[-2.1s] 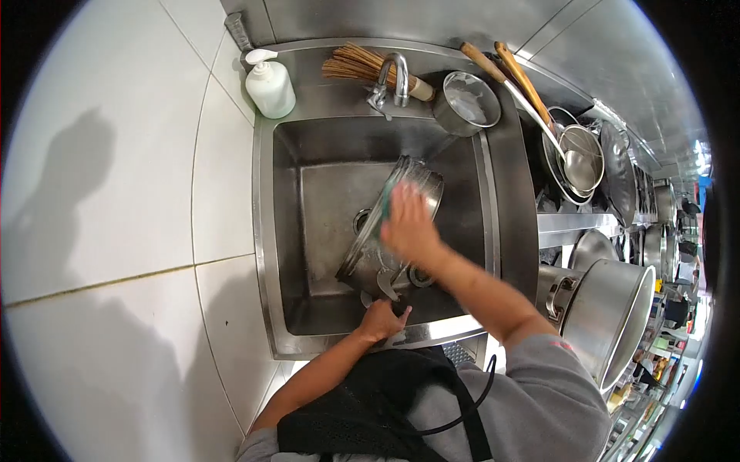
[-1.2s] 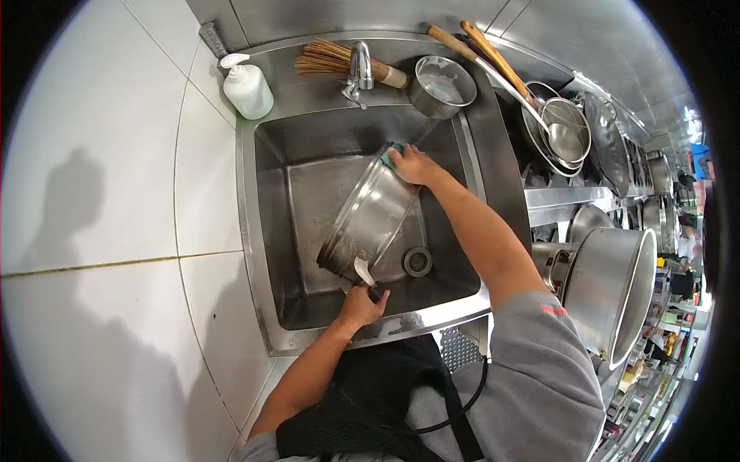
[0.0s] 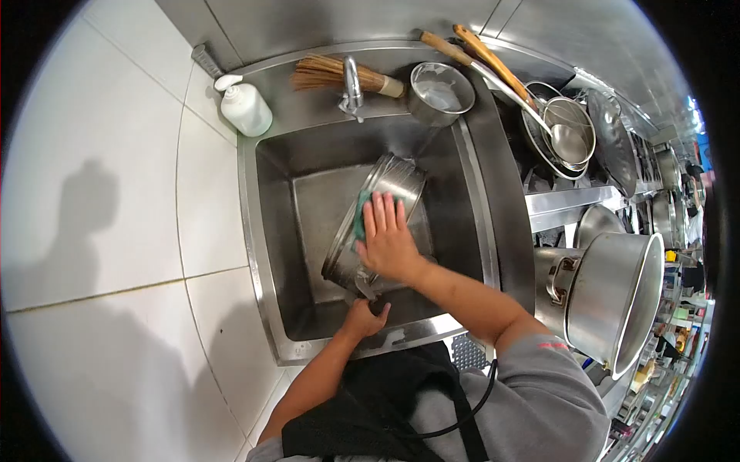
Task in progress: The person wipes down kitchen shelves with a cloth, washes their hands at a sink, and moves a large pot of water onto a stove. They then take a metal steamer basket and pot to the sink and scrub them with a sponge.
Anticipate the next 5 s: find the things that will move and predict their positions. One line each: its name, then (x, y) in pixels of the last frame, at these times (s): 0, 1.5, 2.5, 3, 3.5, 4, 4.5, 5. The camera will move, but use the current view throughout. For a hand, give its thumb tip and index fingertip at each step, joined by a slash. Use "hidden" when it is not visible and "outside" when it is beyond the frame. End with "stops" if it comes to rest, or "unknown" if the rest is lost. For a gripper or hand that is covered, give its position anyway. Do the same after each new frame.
perforated metal steamer basket: (372, 226) (357, 233) (374, 220) (368, 218) stops
green scouring sponge: (364, 216) (405, 186) (400, 176) (386, 173) (381, 175) (373, 183) (379, 193) (376, 190)
left hand: (390, 300)/(378, 292) (339, 283)/(297, 263) (373, 242)/(341, 205) (375, 233)/(340, 200) (377, 233)/(342, 200) (366, 229)/(338, 203) (351, 218)/(340, 201) (345, 218)/(338, 201)
right hand: (359, 237)/(373, 199) (398, 181)/(404, 190) (395, 174)/(404, 180) (373, 190)/(394, 166) (371, 189)/(389, 166) (365, 211)/(376, 172) (383, 222)/(373, 171) (380, 223)/(360, 175)

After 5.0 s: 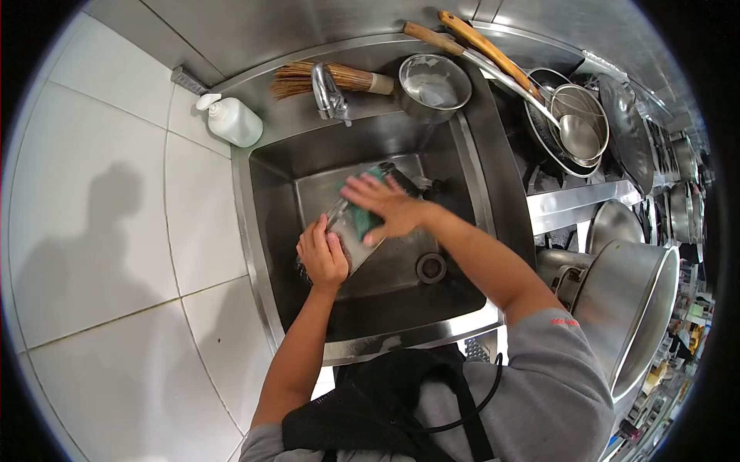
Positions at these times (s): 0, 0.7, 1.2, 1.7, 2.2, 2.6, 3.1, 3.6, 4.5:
perforated metal steamer basket: (356, 229) (357, 230) (355, 225) (351, 226) (350, 231) (352, 263) (376, 278) (364, 240) (344, 230)
green scouring sponge: (364, 199) (388, 193) (421, 78) (419, 106) (418, 133) (477, 205) (482, 250) (439, 252) (358, 177)
left hand: (332, 230)/(324, 213) (326, 231)/(316, 220) (313, 245)/(300, 234) (319, 246)/(300, 236) (321, 256)/(330, 251) (354, 283)/(360, 275) (330, 296)/(349, 282) (329, 266)/(330, 261) (302, 260)/(305, 261)
right hand: (370, 233)/(347, 184) (386, 207)/(391, 179) (422, 81)/(424, 73) (417, 94)/(410, 80) (434, 121)/(431, 113) (481, 202)/(474, 194) (489, 242)/(481, 238) (443, 254)/(436, 243) (352, 180)/(360, 163)

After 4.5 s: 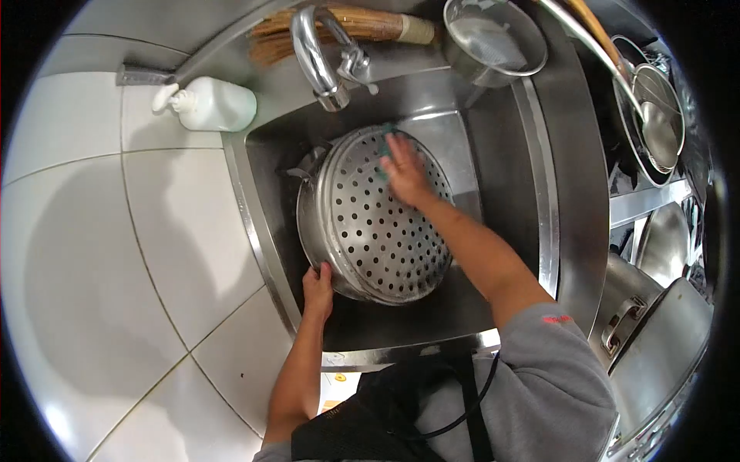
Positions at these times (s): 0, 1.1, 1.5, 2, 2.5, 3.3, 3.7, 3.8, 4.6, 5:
perforated metal steamer basket: (376, 216) (402, 222) (398, 223) (402, 221) (399, 217) (396, 214) (394, 215) stops
green scouring sponge: (390, 151) (359, 162) (388, 149) (436, 158) (370, 276) (344, 158) (418, 244) (350, 252) (334, 242) (322, 230)
left hand: (327, 259)/(331, 255) (332, 258)/(353, 258) (330, 257)/(351, 256) (330, 256)/(350, 257) (329, 259)/(355, 255) (343, 264)/(353, 259) (346, 261)/(355, 259) (340, 259)/(352, 255) (341, 260)/(352, 260) (349, 263)/(356, 263)
right hand: (383, 157)/(392, 133) (354, 171)/(361, 150) (365, 165)/(374, 145) (424, 166)/(437, 147) (369, 302)/(367, 266) (348, 177)/(350, 146) (412, 263)/(416, 231) (358, 280)/(345, 244) (345, 270)/(328, 238) (331, 256)/(319, 241)

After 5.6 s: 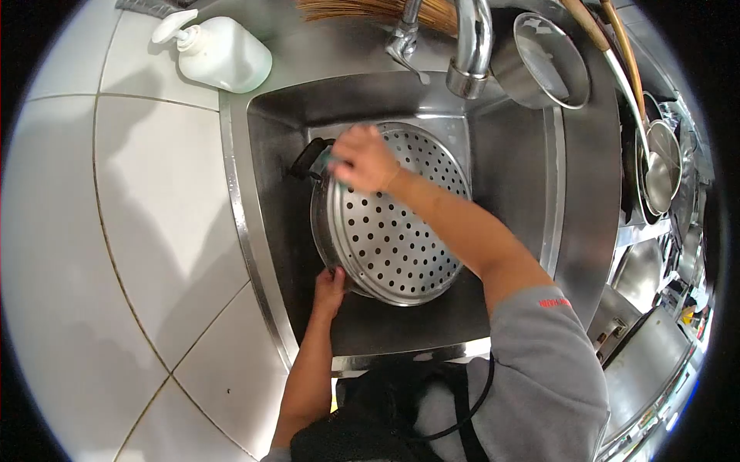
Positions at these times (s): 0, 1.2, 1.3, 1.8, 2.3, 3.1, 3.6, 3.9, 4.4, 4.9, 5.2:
perforated metal steamer basket: (392, 215) (379, 231) (375, 232) (343, 249) (361, 260) (354, 242) (353, 237) (355, 248) stops
green scouring sponge: (333, 162) (395, 235) (389, 242) (389, 273) (396, 267) (386, 261) (388, 255) (378, 132) (383, 215) (393, 234) (393, 239)
left hand: (341, 263)/(344, 262) (339, 261)/(342, 257) (338, 261)/(340, 255) (347, 275)/(336, 264) (327, 260)/(318, 271) (319, 257)/(317, 274) (322, 254)/(322, 271) (325, 256)/(322, 273) (326, 248)/(325, 261) stops
right hand: (337, 167)/(342, 155) (394, 232)/(398, 214) (389, 263)/(397, 236) (383, 292)/(391, 242) (400, 274)/(402, 248) (390, 267)/(398, 220) (389, 267)/(397, 218) (384, 143)/(390, 119) (388, 225)/(394, 180) (398, 249)/(400, 207) (396, 255)/(402, 218)

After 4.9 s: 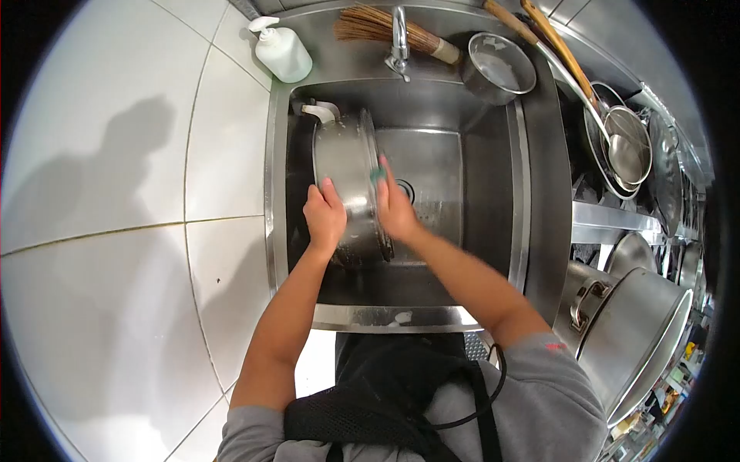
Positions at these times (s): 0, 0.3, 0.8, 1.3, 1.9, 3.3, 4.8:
green scouring sponge: (378, 173) (376, 170) (388, 204) (383, 226) (382, 231) hidden (374, 215)
right hand: (380, 182)/(385, 157) (378, 183)/(384, 156) (383, 213)/(392, 185) (383, 222)/(388, 190) (382, 222)/(384, 192) (362, 127)/(365, 105) (367, 222)/(388, 187)

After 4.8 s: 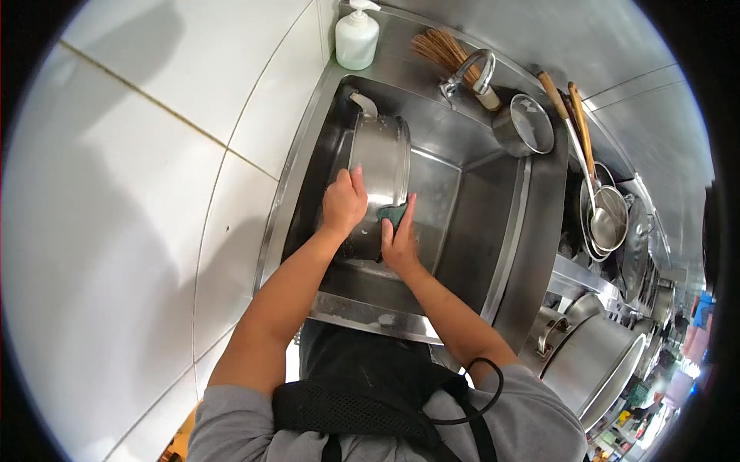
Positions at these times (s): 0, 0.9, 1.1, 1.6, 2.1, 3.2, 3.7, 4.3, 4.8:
perforated metal steamer basket: (377, 185) (377, 180) (374, 178) (381, 184) (381, 189) (386, 180) (417, 197) (411, 208) (405, 206)
green scouring sponge: (393, 214) (408, 128) (399, 132) (397, 130) (385, 128) (536, 115) (492, 140) (427, 178) (425, 168)
left hand: (359, 166)/(351, 181) (363, 171)/(355, 183) (361, 168)/(354, 181) (365, 168)/(361, 181) (361, 169)/(361, 181) (365, 170)/(360, 182) (387, 207)/(377, 219) (403, 166)/(399, 177) (400, 170)/(390, 183)
right hand: (384, 219)/(414, 192) (399, 126)/(418, 119) (394, 136)/(415, 117) (383, 151)/(393, 126) (377, 146)/(379, 124) (552, 114)/(554, 108) (509, 106)/(516, 110) (425, 198)/(430, 177) (411, 185)/(421, 163)

